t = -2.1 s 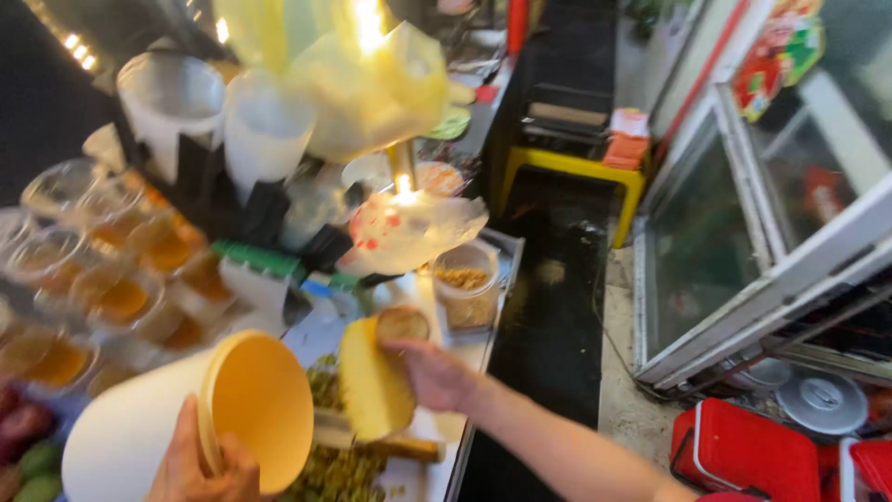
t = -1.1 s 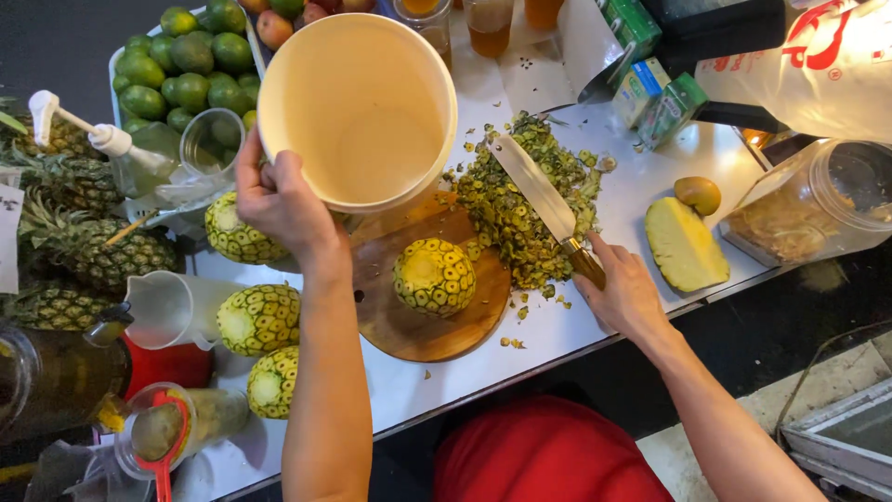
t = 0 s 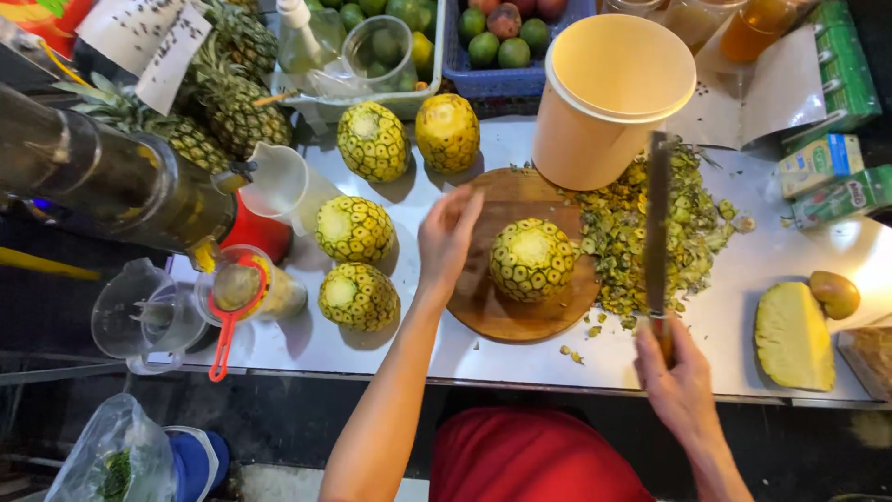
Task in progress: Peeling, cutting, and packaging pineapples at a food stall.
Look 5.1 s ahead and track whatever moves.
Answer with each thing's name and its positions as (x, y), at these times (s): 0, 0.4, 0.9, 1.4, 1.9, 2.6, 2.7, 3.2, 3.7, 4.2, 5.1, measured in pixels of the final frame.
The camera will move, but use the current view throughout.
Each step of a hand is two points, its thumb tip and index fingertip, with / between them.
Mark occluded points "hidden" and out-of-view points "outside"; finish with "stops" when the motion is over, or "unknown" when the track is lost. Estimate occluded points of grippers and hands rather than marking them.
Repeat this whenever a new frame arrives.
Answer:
wooden-handled knife: (658, 258) (587, 286) (504, 253) (547, 264) (528, 229) (602, 365) (607, 366) (620, 287) (558, 291) (563, 320) (552, 292)
peeled green-yellow pineapple: (532, 259) (532, 258) (439, 234) stops
peeled golden pineapple: (446, 134) (446, 134) (446, 134) (454, 135) (456, 127) (544, 249) (539, 256) (546, 264) (541, 268) (541, 265) (496, 294)
left hand: (488, 208)/(479, 189) (548, 298)/(485, 235) (465, 266)/(393, 211) (482, 143)/(431, 84) (470, 135)/(443, 87) (553, 293)/(554, 208) (553, 301)/(545, 218) (565, 290)/(529, 227) (530, 277)/(511, 249) (528, 275)/(509, 246) (500, 303)/(471, 271)
right hand: (641, 335)/(643, 316) (588, 348)/(598, 318) (509, 304)/(517, 279) (561, 322)/(564, 297) (551, 234)/(538, 246) (639, 376)/(614, 381) (647, 385)/(626, 393) (643, 356)/(648, 319) (581, 376)/(586, 341) (580, 407)/(587, 369) (599, 364)/(595, 339)

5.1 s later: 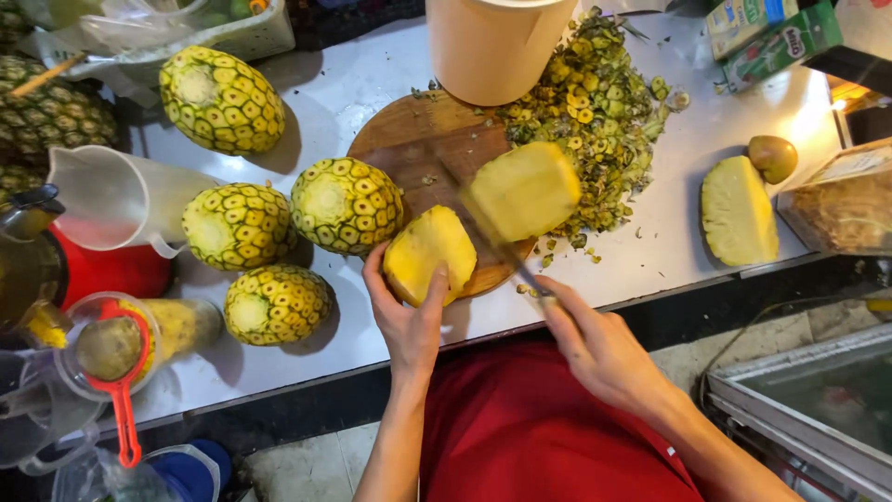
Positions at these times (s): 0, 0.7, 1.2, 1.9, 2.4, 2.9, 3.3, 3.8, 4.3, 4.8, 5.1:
cream plastic bucket: (495, 47) (495, 47) (495, 47) (495, 47) (495, 47) (495, 47) outside (451, 12) outside outside outside
wooden-handled knife: (491, 230) (643, 178) (644, 183) (645, 190) (659, 221) (680, 202) (665, 195) (661, 178) (627, 191) (592, 183) (455, 211)
peeled golden pineapple: (429, 255) outside hidden hidden outside outside hidden hidden hidden hidden hidden
golden pineapple half: (524, 191) (524, 191) (524, 179) (523, 157) (575, 165) outside outside stops
left hand: (434, 271)/(392, 241) outside unknown
right hand: (554, 307)/(545, 277) (657, 269)/(644, 240) unknown

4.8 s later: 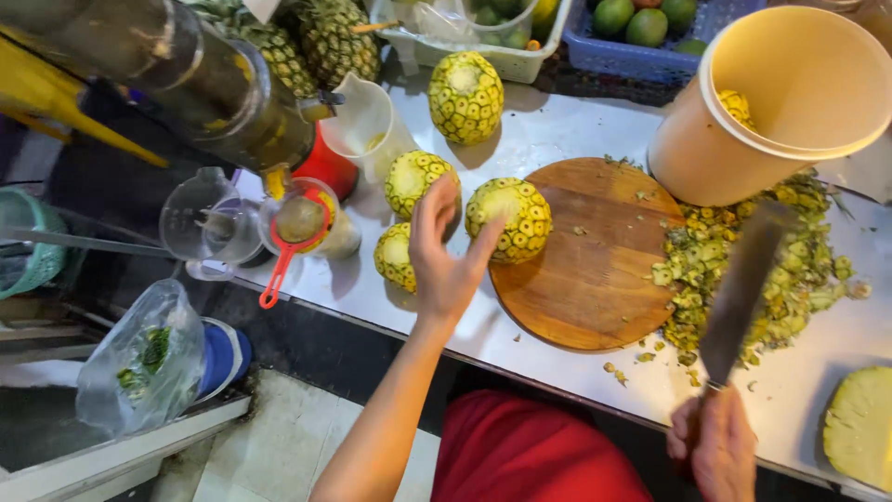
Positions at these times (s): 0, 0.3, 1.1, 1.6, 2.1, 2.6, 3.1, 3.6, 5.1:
wooden-handled knife: (732, 321) (594, 275) (742, 331) (801, 377) (805, 379) (661, 284) (539, 297) (578, 300) (547, 304)
peeled green-yellow pineapple: (509, 220) (503, 220) (565, 235) (600, 223) stops
small peeled pineapple: (400, 257) (400, 257) (400, 257) (400, 257) (400, 257) (407, 261) (412, 263) (519, 264) (531, 253)
left hand: (506, 219)/(459, 175) (530, 260)/(448, 212) (601, 281)/(551, 205) (708, 334)/(804, 324) (785, 305)/(825, 263) (438, 268)/(375, 244) (438, 287)/(378, 246) (540, 297)/(488, 236) (514, 245)/(498, 238)
right hand: (727, 394)/(702, 393) (613, 333)/(599, 328) (735, 395)/(736, 385) (780, 461)/(817, 436) (776, 455)/(780, 431) (640, 378)/(660, 340) (559, 356)/(569, 320) (587, 356)/(604, 325) (563, 400)/(572, 358)

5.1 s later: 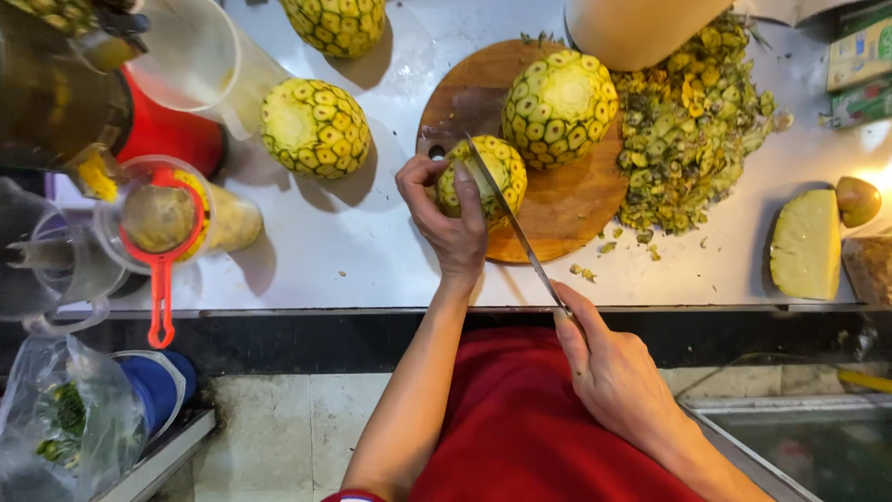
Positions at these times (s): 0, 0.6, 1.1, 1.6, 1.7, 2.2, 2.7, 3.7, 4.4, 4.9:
wooden-handled knife: (519, 234) (499, 216) (599, 182) (849, 131) (856, 126) (864, 89) (777, 115) (813, 119) (630, 163) (608, 175)
peeled green-yellow pineapple: (559, 107) (559, 107) (559, 107) (559, 107) (559, 107) (559, 107) (559, 107) (559, 107) (567, 113) (547, 172)
small peeled pineapple: (481, 180) (490, 186) (490, 186) (490, 186) (490, 186) (490, 186) (477, 193) outside outside outside
small pineapple half: hidden hidden (412, 226) outside outside outside outside outside outside hidden
left hand: (466, 178)/(443, 174) (442, 214)/(415, 194) (408, 237)/(379, 199) outside outside outside (504, 192)/(457, 150) outside (552, 90)/(545, 72) (533, 182)/(500, 147)
right hand: (564, 331)/(560, 284) (530, 293)/(531, 256) (637, 285)/(616, 249) (823, 218)/(785, 202) (836, 203)/(796, 191) (840, 180)/(794, 183) (772, 204)/(740, 182) (801, 193)/(766, 176) (643, 236)/(630, 215) (636, 276)/(630, 239)

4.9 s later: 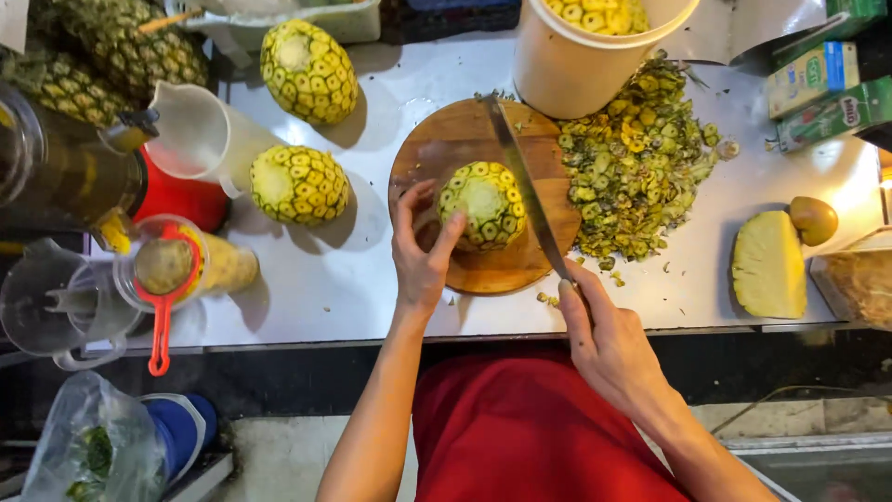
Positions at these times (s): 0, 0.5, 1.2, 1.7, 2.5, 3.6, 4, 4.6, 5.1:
wooden-handled knife: (535, 206) (493, 216) (490, 211) (504, 243) (482, 197) (730, 220) (731, 190) (686, 177) (723, 193)
peeled green-yellow pineapple: (482, 206) (484, 201) (479, 200) (477, 199) (484, 192) (513, 199) (513, 199) (467, 211) (503, 153)
left hand: (463, 216)/(440, 188) (464, 186)/(448, 180) (459, 187)/(446, 181) (457, 186)/(446, 181) (458, 180)/(449, 175) outside outside (471, 218)/(431, 169) (506, 165)/(457, 111)
right hand: (565, 294)/(563, 262) (534, 312)/(537, 272) (532, 306)/(538, 268) (549, 349)/(553, 307) (502, 270)/(512, 249) (703, 301)/(672, 295) (706, 275)/(674, 277) (676, 262)/(656, 245) (695, 271)/(671, 260)

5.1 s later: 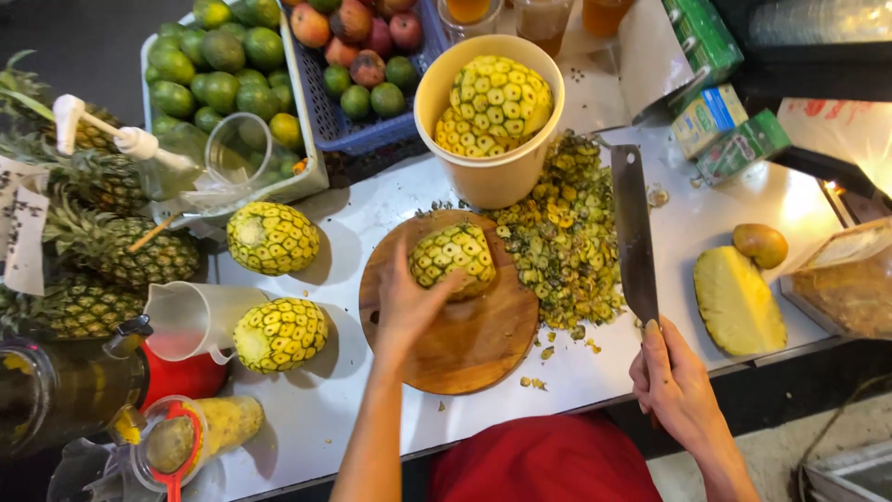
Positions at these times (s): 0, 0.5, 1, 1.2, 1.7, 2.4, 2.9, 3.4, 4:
wooden-handled knife: (638, 262) (557, 287) (480, 287) (480, 288) (516, 292) (493, 286) (472, 276) hidden hidden
peeled green-yellow pineapple: (452, 259) (449, 280) (418, 326) (422, 307) (486, 87) (501, 106) (497, 104) hidden hidden
left hand: (454, 272)/(403, 234) (470, 297)/(421, 241) (360, 327)/(382, 287) (390, 312)/(383, 269) (510, 133)/(500, 80) (492, 123)/(477, 67) (521, 255)/(542, 240) unknown
right hand: (646, 334)/(628, 322) (602, 352)/(592, 328) (520, 348)/(519, 306) (526, 350)/(521, 307) (552, 356)/(546, 316) (534, 345)/(529, 306) (579, 329)/(579, 301) outside outside

